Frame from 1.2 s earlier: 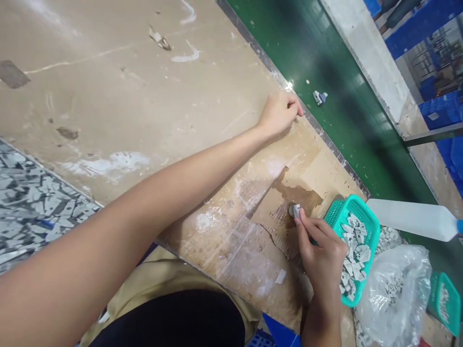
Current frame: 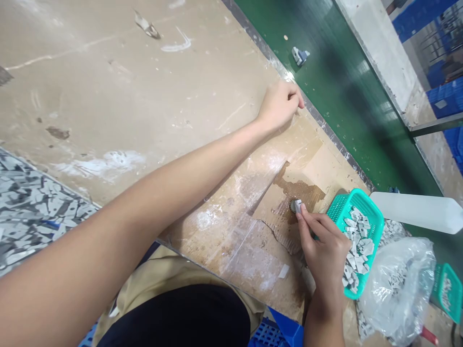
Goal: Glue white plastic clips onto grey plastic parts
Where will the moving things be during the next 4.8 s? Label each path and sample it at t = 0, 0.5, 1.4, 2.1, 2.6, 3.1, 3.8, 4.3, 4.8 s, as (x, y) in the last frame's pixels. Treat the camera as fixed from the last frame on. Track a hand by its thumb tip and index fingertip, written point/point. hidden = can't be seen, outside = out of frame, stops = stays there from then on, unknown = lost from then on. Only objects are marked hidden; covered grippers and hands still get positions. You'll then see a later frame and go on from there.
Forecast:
white plastic clip: (297, 205) (300, 206) (295, 207) (298, 202) (298, 200) (299, 205) (346, 222) (324, 222) (314, 213)
grey plastic part with white ends: (394, 191) (394, 191) (394, 191) (394, 191) (405, 155) (354, 136) (322, 204) (317, 224) (314, 219)
left hand: (294, 101)/(301, 110) (290, 102)/(300, 110) (288, 108)/(298, 116) (350, 136)/(351, 136) (370, 154)/(373, 148) (309, 129)/(316, 110) (310, 212)/(316, 201) (311, 234)/(320, 226) (309, 227)/(325, 221)
right hand: (304, 217)/(296, 212) (306, 219)/(300, 207) (297, 221)/(288, 206) (303, 209)/(292, 209) (301, 210)/(292, 208) (304, 212)/(291, 210) (346, 235)/(357, 224) (329, 238)/(339, 231) (322, 233)/(327, 220)

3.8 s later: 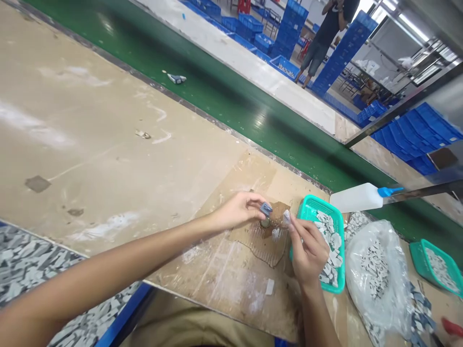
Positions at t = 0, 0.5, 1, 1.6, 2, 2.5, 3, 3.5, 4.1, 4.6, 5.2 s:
white plastic clip: (287, 217) (272, 222) (267, 218) hidden hidden hidden hidden hidden hidden hidden hidden
grey plastic part with white ends: (265, 209) (269, 224) (265, 220) (279, 230) (266, 219) (261, 210) (246, 175) (246, 175) (246, 175) (249, 172) (237, 123)
white plastic clip: hidden hidden hidden hidden (301, 243) (297, 229) (269, 219) stops
left hand: (267, 219)/(271, 211) (269, 235)/(275, 227) (268, 231)/(279, 223) (276, 227)/(277, 221) (259, 217)/(266, 207) (259, 207)/(266, 201) (247, 171)/(248, 168) (248, 171)/(247, 170) (247, 170)/(246, 168) (251, 170)/(250, 167) (280, 147)/(285, 134)
right hand: (293, 227)/(290, 215) (283, 234)/(277, 222) (279, 232)/(269, 218) (314, 224)/(307, 212) (299, 249)/(302, 245) (295, 231)/(296, 228) (271, 225)/(266, 221) (269, 226)/(263, 224) (270, 226)/(264, 226) (268, 227)/(263, 225) (269, 225)/(264, 229)

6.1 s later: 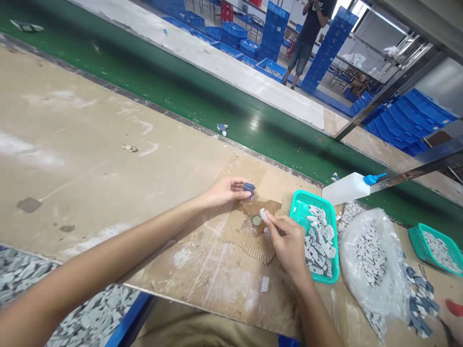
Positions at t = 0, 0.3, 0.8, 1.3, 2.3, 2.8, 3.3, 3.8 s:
grey plastic part with white ends: (248, 188) (251, 214) (249, 218) (248, 219) (241, 204) (253, 165) (249, 133) (241, 130)
white plastic clip: hidden hidden hidden hidden hidden hidden (302, 228) (264, 217)
left hand: (254, 195)/(252, 190) (255, 225)/(260, 220) (255, 226)/(262, 224) (254, 226)/(266, 220) (243, 203)/(247, 197) (248, 164)/(245, 157) (248, 136)/(243, 127) (263, 170)/(267, 165)
right hand: (268, 220)/(261, 212) (270, 223)/(262, 213) (267, 225)/(256, 216) (269, 226)/(252, 219) (316, 228)/(311, 220) (296, 232)/(292, 220) (301, 229)/(297, 219) (264, 221)/(259, 217)

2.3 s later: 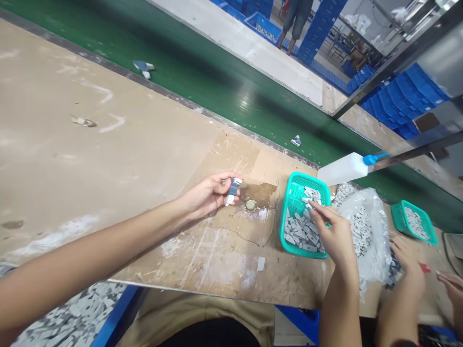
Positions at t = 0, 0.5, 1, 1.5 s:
grey plastic part with white ends: (233, 190) (244, 144) (238, 105) (229, 100)
white plastic clip: hidden hidden (297, 211) (259, 202)
left hand: (235, 187)/(239, 181) (240, 144)/(235, 135) (237, 111)/(231, 99) (257, 150)/(260, 145)
right hand: (312, 211)/(306, 202) (291, 214)/(287, 203) (296, 212)/(293, 202) (259, 206)/(253, 202)

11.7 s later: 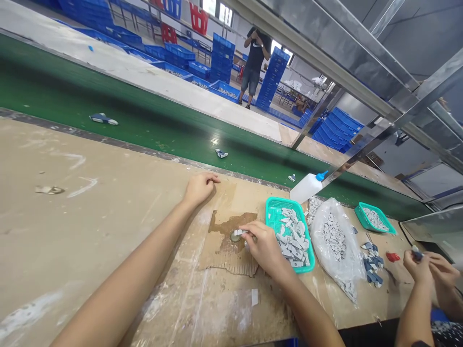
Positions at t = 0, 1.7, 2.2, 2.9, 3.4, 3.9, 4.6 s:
right hand: (243, 233)/(236, 230) (243, 233)/(238, 224) (244, 237)/(237, 232) (238, 241)/(233, 239) (238, 242)/(233, 239) (241, 238)/(233, 233) (240, 237)/(231, 235)

